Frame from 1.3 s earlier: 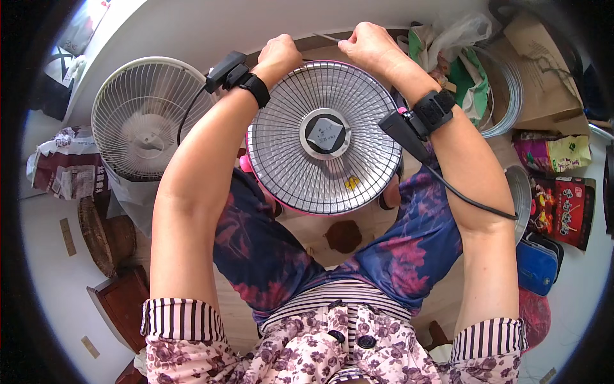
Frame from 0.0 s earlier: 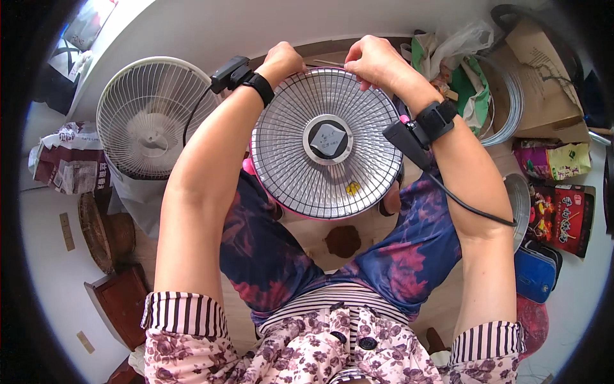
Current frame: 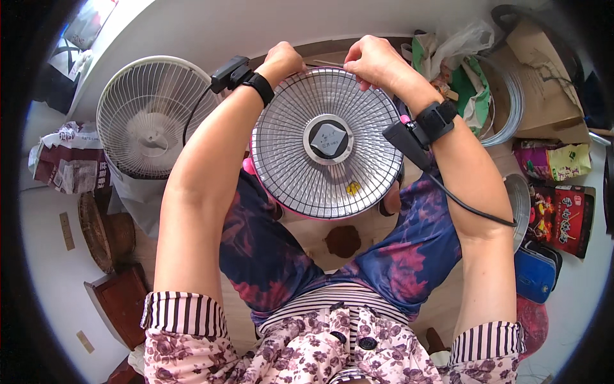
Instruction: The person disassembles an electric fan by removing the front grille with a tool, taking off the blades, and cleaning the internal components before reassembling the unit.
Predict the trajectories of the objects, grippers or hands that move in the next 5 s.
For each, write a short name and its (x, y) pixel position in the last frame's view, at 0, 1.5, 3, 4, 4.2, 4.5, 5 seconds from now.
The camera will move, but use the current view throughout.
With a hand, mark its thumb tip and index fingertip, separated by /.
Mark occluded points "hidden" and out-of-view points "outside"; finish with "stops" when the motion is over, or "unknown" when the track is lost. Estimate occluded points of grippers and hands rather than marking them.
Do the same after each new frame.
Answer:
red-handled screwdriver: (343, 65) (346, 45) (339, 34) (334, 37) (329, 40) (329, 48) (329, 51)
small metal screw clip: hidden (315, 52) (324, 44) (311, 42) (297, 40) (290, 40) (286, 41)
left hand: (306, 67)/(291, 62) (312, 49)/(309, 53) (317, 41)/(322, 39) (308, 37)/(309, 39) (295, 35)/(296, 37) (288, 36)/(289, 36) (283, 36)/(284, 38)
right hand: (349, 63)/(351, 64) (329, 52)/(347, 49) (327, 36)/(329, 44) (325, 31)/(325, 44) (326, 40)/(326, 46) (331, 50)/(329, 49) (334, 54)/(333, 51)

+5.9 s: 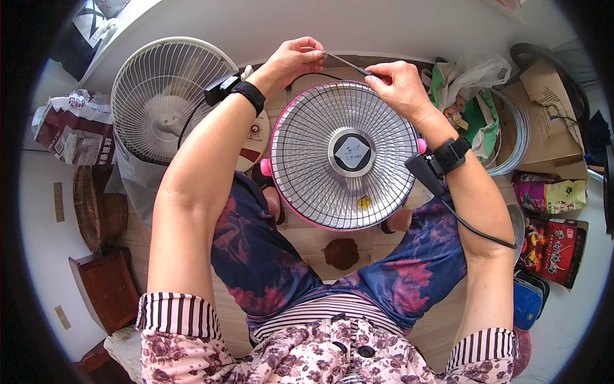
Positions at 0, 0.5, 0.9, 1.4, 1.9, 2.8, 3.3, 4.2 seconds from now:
small metal screw clip: (323, 54) (324, 60) (327, 54) (323, 50) (330, 44) (332, 47) (332, 47) (332, 65)
left hand: (322, 47)/(323, 49) (324, 55)/(324, 55) (324, 48)/(326, 49) (320, 43)/(325, 45) (325, 39)/(331, 37) (330, 45)/(333, 36) (330, 45)/(330, 39) (331, 65)/(331, 60)
right hand: (369, 76)/(369, 66) (369, 81)/(368, 72) (365, 84)/(365, 76) (360, 87)/(361, 79) (357, 85)/(359, 79) (353, 83)/(353, 85) (353, 83)/(351, 85) (371, 71)/(367, 63)

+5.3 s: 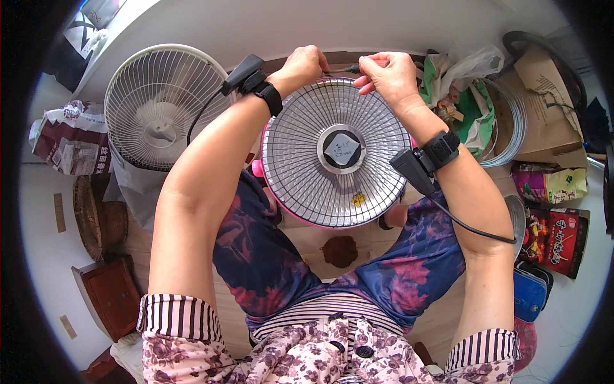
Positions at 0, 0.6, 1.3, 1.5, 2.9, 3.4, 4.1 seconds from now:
red-handled screwdriver: (355, 69) (353, 71) (349, 74) (347, 77) (337, 77) (336, 75) (357, 101)
left hand: (319, 70)/(326, 68) (319, 70)/(328, 70) (321, 71)/(329, 70) (322, 72)/(330, 71) (314, 71)/(329, 68) (312, 68)/(320, 64) (293, 74)/(285, 79)
right hand: (360, 56)/(360, 62) (359, 60)/(360, 66) (353, 63)/(354, 69) (351, 64)/(353, 69) (341, 67)/(343, 71) (341, 65)/(345, 67) (368, 78)/(363, 92)

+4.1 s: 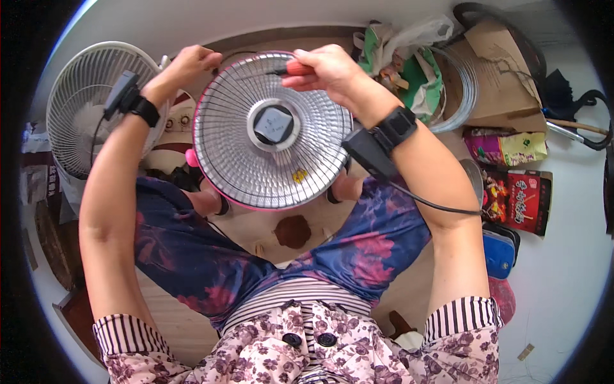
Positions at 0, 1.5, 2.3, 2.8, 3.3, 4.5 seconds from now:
red-handled screwdriver: (286, 70) (292, 108) (297, 130) (295, 126) (299, 128) (313, 124)
left hand: (221, 52)/(215, 59) (214, 132)/(229, 97) (218, 133)/(230, 104) (214, 130)/(229, 103) stops
right hand: (298, 45)/(293, 61) (320, 110)/(318, 107) (327, 124)/(326, 119) (325, 127)/(321, 118) (328, 123)/(327, 120) (332, 121)/(329, 117)

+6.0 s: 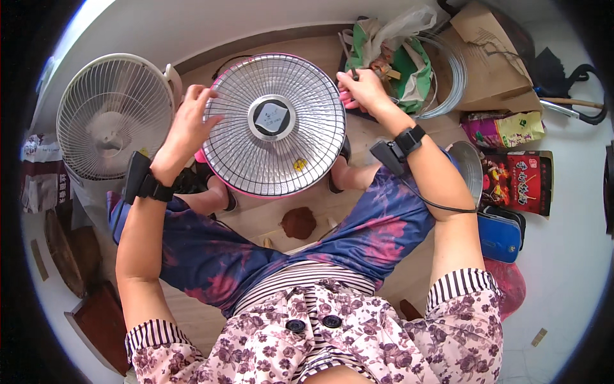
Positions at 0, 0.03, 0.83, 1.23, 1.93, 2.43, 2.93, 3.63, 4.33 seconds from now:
black wire front grille: (272, 119) (273, 118) (277, 120) (286, 102) (304, 84) (332, 61) (329, 62) (270, 63) (252, 57)
red-handled screwdriver: (354, 75) (354, 76) (349, 85) (364, 96) (386, 87) (388, 70) (382, 71) (364, 69) (354, 65)
left hand: (217, 116)/(217, 92) (217, 114)/(214, 92) (221, 119)/(211, 104) (216, 96)/(206, 82) (244, 21)/(234, 11) (178, 38)/(194, 37) (246, 171)/(248, 156) (288, 166)/(283, 137) (236, 159)/(243, 142)
right hand: (336, 70)/(340, 82) (336, 73)/(340, 84) (330, 85)/(334, 95) (345, 67)/(348, 79) (374, 54)/(365, 59) (381, 37)/(375, 43) (384, 41)/(376, 44) (374, 43)/(365, 51) (365, 34)/(359, 44)

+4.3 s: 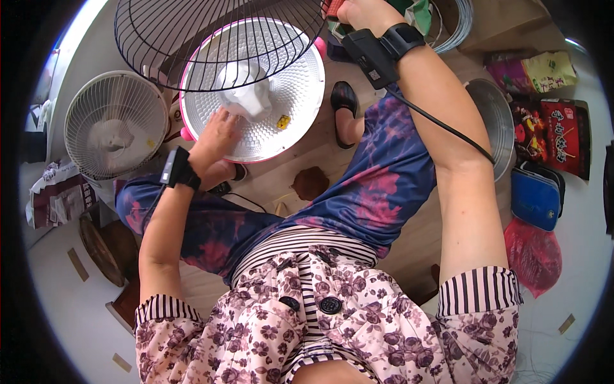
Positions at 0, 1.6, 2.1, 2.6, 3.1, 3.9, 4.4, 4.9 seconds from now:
black wire front grille: (219, 29) (197, 20) (198, 20) (204, 28) (204, 37) (230, 10) (231, 14) (240, 8)
red-handled screwdriver: (333, 7) hidden hidden hidden hidden outside outside outside
left hand: (234, 129)/(238, 112) (201, 60)/(226, 67) (205, 96)/(219, 92) (233, 124)/(235, 109) (247, 128)/(245, 114) (256, 125)/(247, 110) stops

